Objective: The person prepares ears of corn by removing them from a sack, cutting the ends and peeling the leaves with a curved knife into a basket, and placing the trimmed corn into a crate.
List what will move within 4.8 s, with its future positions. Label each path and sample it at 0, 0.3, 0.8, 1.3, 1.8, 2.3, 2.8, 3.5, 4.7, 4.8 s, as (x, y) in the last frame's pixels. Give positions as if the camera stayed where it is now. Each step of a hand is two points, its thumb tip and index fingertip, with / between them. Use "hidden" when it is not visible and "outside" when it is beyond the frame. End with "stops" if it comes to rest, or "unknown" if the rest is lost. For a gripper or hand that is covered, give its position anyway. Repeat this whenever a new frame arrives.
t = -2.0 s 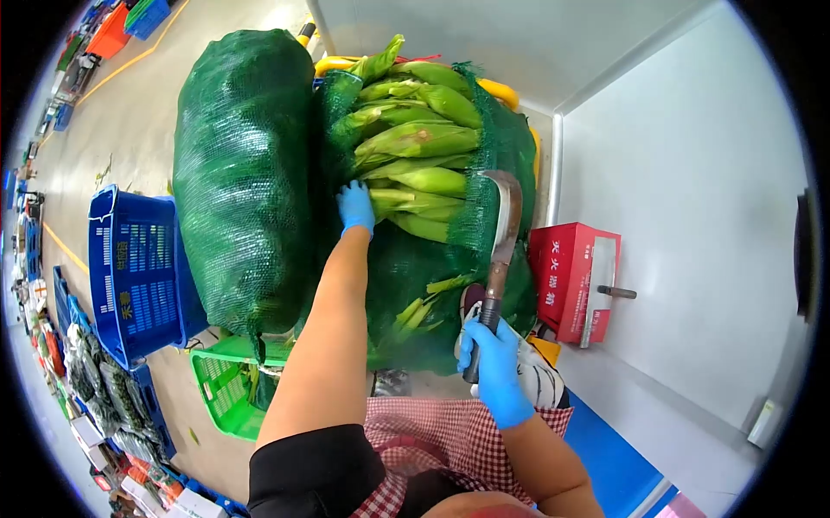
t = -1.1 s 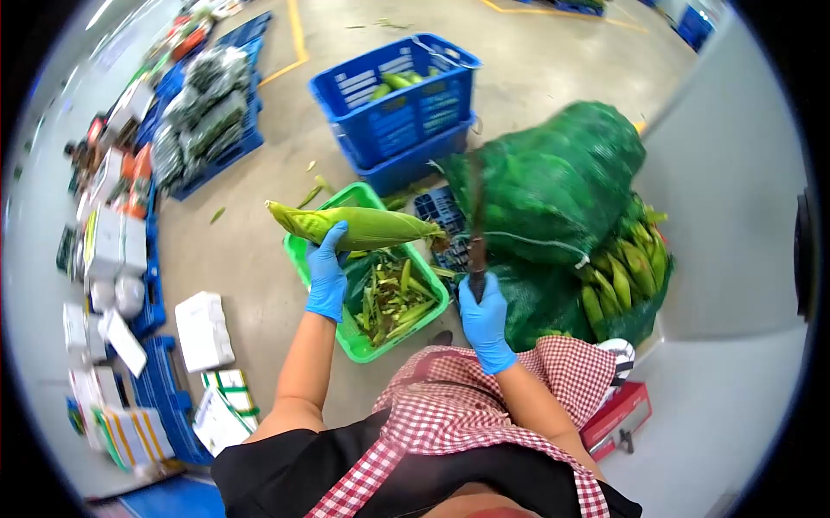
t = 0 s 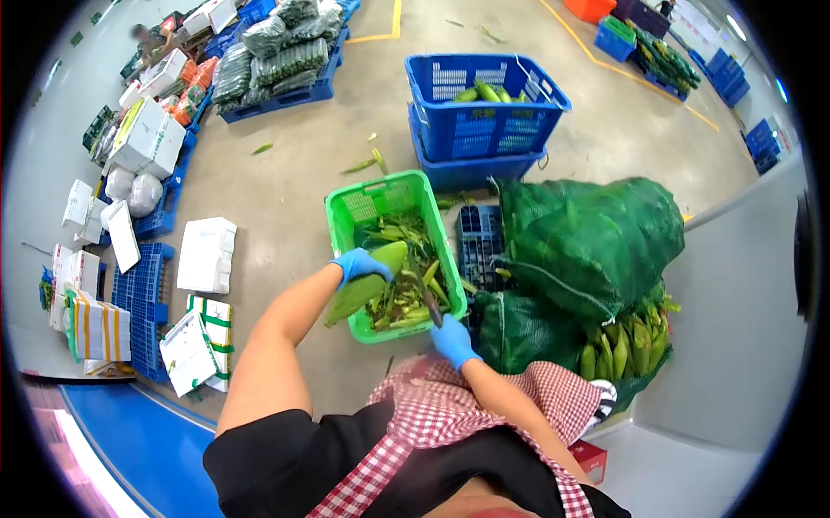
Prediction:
curved knife: (429, 298) (488, 246) (469, 286) (479, 255) (446, 262) (450, 263) (515, 311) (642, 415) (566, 242) (454, 264)
ear of corn: (366, 281) (386, 273) (405, 259) (417, 242) (409, 253) (402, 247) (468, 100) hidden hidden hidden
ear of corn: (634, 341) (634, 341) (634, 341) (634, 341) (634, 341) (634, 341) (634, 341) (634, 341) (409, 253) (380, 256)
left hand: (388, 279)/(376, 271) (399, 255)/(403, 264) (405, 228)/(422, 245) (411, 211)/(432, 223) (403, 232)/(415, 232) (398, 224)/(413, 228) (462, 105)/(471, 103) (640, 361)/(650, 347) (395, 282)/(406, 261) (364, 284)/(376, 264)
right hand: (433, 327)/(443, 322) (473, 288)/(478, 289) (470, 320)/(475, 322) (472, 292)/(477, 293) (439, 300)/(447, 301) (440, 299)/(448, 297) (510, 347)/(511, 352) (632, 407)/(628, 408) (519, 276)/(525, 277) (459, 293)/(465, 289)

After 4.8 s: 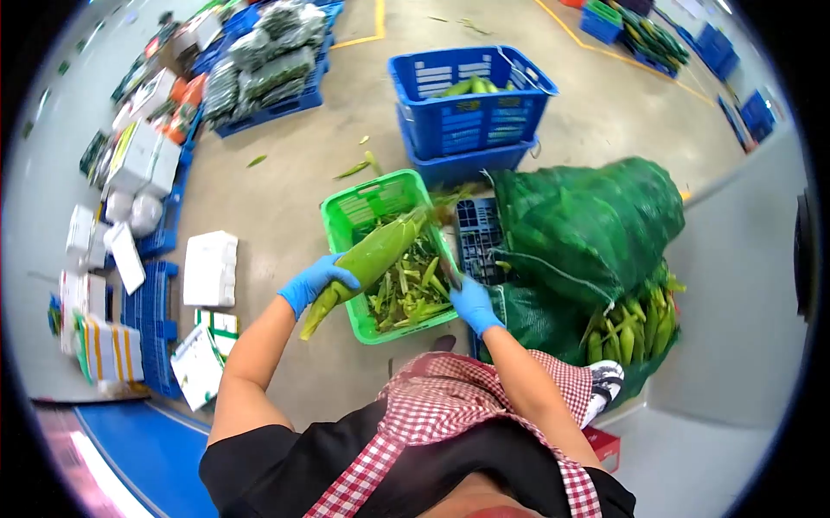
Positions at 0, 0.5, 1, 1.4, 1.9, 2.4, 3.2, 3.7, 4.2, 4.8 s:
curved knife: (446, 259) (483, 203) (467, 277) (564, 320) (652, 376) (646, 390) (574, 272) (461, 291) (428, 289) (591, 315)
ear of corn: (373, 256) (328, 199) (370, 213) (534, 97) hidden hidden hidden hidden hidden hidden
ear of corn: (635, 345) (635, 345) (635, 345) (635, 345) (635, 345) (629, 344) (515, 275) (343, 233) (366, 198) (578, 106)
left hand: (356, 284)/(367, 264) (332, 203)/(331, 187) (366, 199)/(366, 196) (554, 164)/(559, 168) (622, 334)/(624, 328) (620, 339)/(628, 330) (491, 290)/(498, 283) (341, 266)/(350, 239) (373, 201)/(356, 182) (571, 183)/(572, 190)
right hand: (453, 287)/(459, 283) (477, 253)/(480, 253) (464, 315)/(467, 318) (550, 351)/(552, 355) (643, 370)/(640, 371) (637, 387)/(632, 389) (567, 308)/(572, 310) (467, 321)/(475, 321) (438, 311)/(446, 306) (576, 350)/(578, 353)

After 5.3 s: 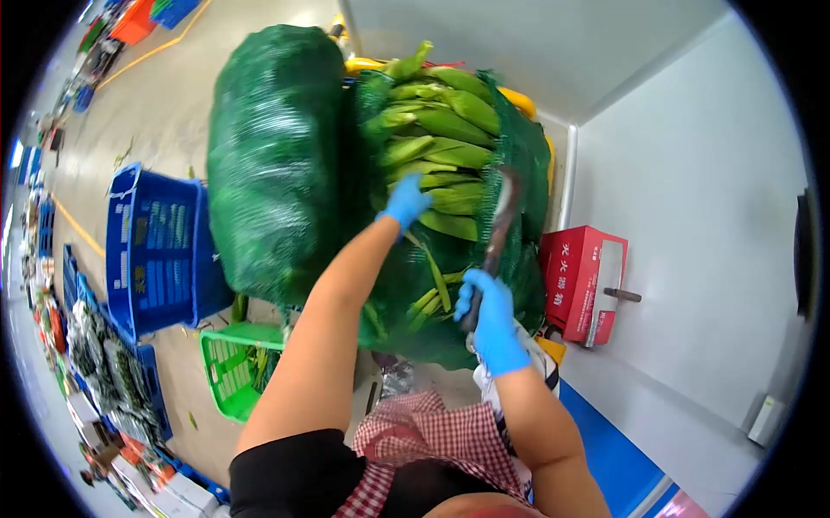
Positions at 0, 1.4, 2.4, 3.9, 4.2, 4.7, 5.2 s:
curved knife: (495, 243) (274, 447) (277, 403) (520, 257) (377, 306) (233, 448) (133, 498)
ear of corn: hidden (206, 510) (214, 472) hidden hidden hidden hidden
ear of corn: hidden hidden hidden (373, 285) (253, 456) outside (188, 508)
left hand: (428, 197)/(419, 175) outside/(201, 514) (184, 463)/(191, 454) (367, 325)/(391, 319) (262, 493)/(277, 468) outside/(241, 511) (191, 513)/(182, 503)
right hand: (471, 273)/(471, 279) (300, 462)/(307, 450) (309, 423)/(315, 413) (483, 288)/(485, 291) (367, 365)/(374, 365) (267, 460)/(265, 448) outside/(188, 516)

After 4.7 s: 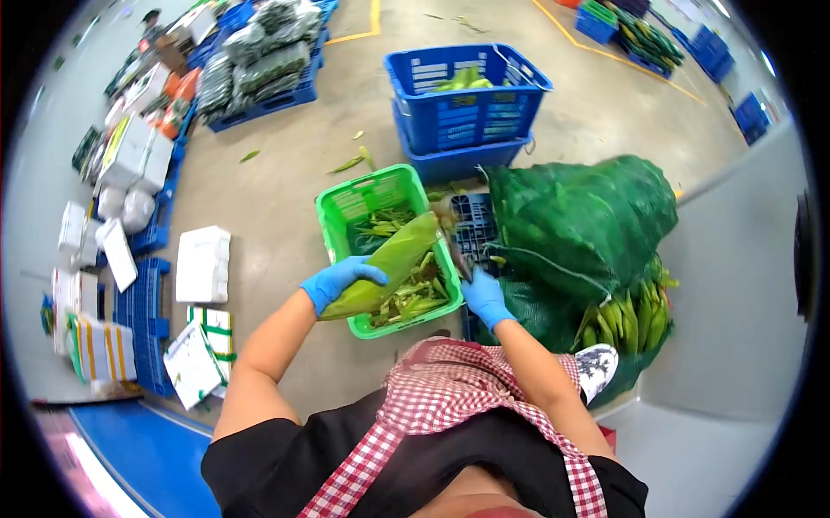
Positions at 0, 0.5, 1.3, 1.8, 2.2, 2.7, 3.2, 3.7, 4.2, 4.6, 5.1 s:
curved knife: (454, 249) (557, 162) (545, 298) (656, 365) (649, 371) (647, 342) (457, 292) (594, 212) (500, 277) (620, 317) (646, 365)
ear of corn: (386, 265) (346, 184) (491, 69) hidden hidden hidden hidden hidden hidden hidden hidden
ear of corn: hidden hidden hidden (629, 329) (605, 338) (570, 325) (393, 249) (358, 183) (409, 171) hidden hidden
left hand: (385, 284)/(397, 270) (344, 188)/(343, 173) (525, 100)/(528, 105) (613, 338)/(613, 332) (606, 339)/(612, 334) (550, 330)/(548, 332) (373, 276)/(381, 260) (370, 187)/(358, 169) (396, 150)/(404, 150) (597, 226)/(600, 235) (620, 329)/(628, 320)
right hand: (469, 290)/(476, 285) (491, 219)/(495, 221) (539, 328)/(539, 332) (643, 360)/(640, 364) (640, 369)/(636, 371) (622, 347)/(619, 351) (470, 320)/(476, 321) (514, 248)/(517, 251) (496, 313)/(499, 317) (597, 340)/(598, 344) (637, 363)/(634, 364)

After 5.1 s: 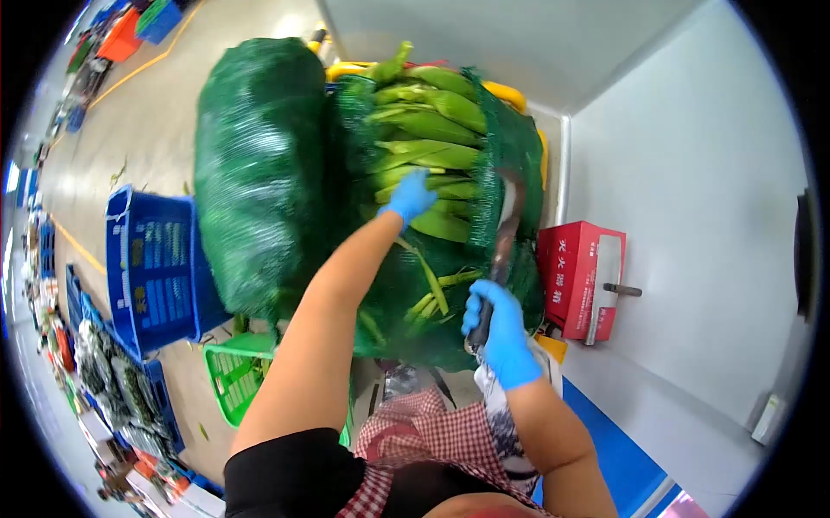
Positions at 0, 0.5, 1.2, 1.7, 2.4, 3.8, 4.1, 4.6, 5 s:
curved knife: (502, 253) (527, 261) (208, 420) (214, 491) (267, 424) (522, 272) (456, 274) (262, 461) (175, 507)
ear of corn: (437, 155) (435, 175) (247, 471) outside (147, 441) hidden hidden hidden hidden
ear of corn: hidden hidden hidden hidden hidden (443, 187) (364, 369) (238, 515) outside
left hand: (433, 195)/(427, 169) (442, 185)/(440, 164) (258, 489)/(254, 473) outside (144, 450)/(143, 436) (441, 203)/(426, 178) (356, 398)/(365, 376) outside/(242, 513) outside
right hand: (479, 284)/(477, 289) (510, 297)/(506, 301) (249, 465)/(249, 457) (250, 509)/(250, 500) (301, 452)/(312, 440) (505, 310)/(500, 314) (427, 341)/(431, 341) (287, 475)/(290, 463) outside

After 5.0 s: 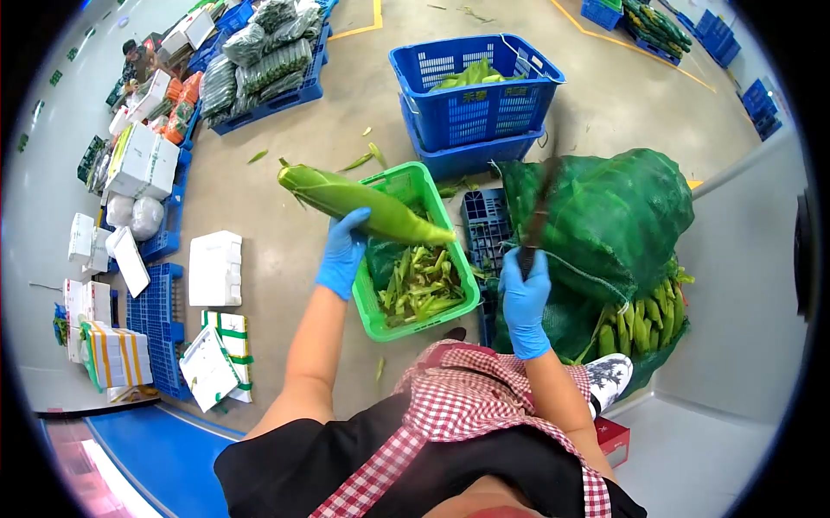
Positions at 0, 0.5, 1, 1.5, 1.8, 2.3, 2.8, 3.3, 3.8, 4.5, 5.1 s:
curved knife: (539, 214) (508, 268) (666, 343) (670, 380) (665, 386) (614, 300) (481, 296) (446, 305) (606, 298) (670, 376) (667, 347)
ear of corn: (361, 206) (400, 185) hidden hidden hidden hidden hidden hidden hidden hidden hidden
ear of corn: hidden hidden hidden hidden (629, 334) (550, 302) (364, 244) (380, 213) (565, 86) hidden hidden
ear of corn: hidden hidden hidden hidden hidden hidden hidden hidden hidden (631, 321) (616, 298)
left hand: (366, 217)/(359, 192) (391, 161)/(393, 158) (638, 289)/(635, 296) (641, 342)/(654, 334) (632, 348)/(635, 337) (548, 319)/(542, 308) (379, 262)/(381, 242) (401, 214)/(389, 204) (579, 143)/(584, 149) (629, 313)/(635, 308) (615, 297)/(612, 277)
right hand: (512, 264)/(515, 265) (503, 309)/(506, 312) (639, 353)/(636, 357) (660, 378)/(656, 379) (656, 384)/(652, 385) (602, 334)/(605, 334) (489, 328)/(497, 326) (452, 324)/(458, 316) (597, 336)/(597, 338) (657, 378)/(655, 379) (642, 352)/(639, 356)

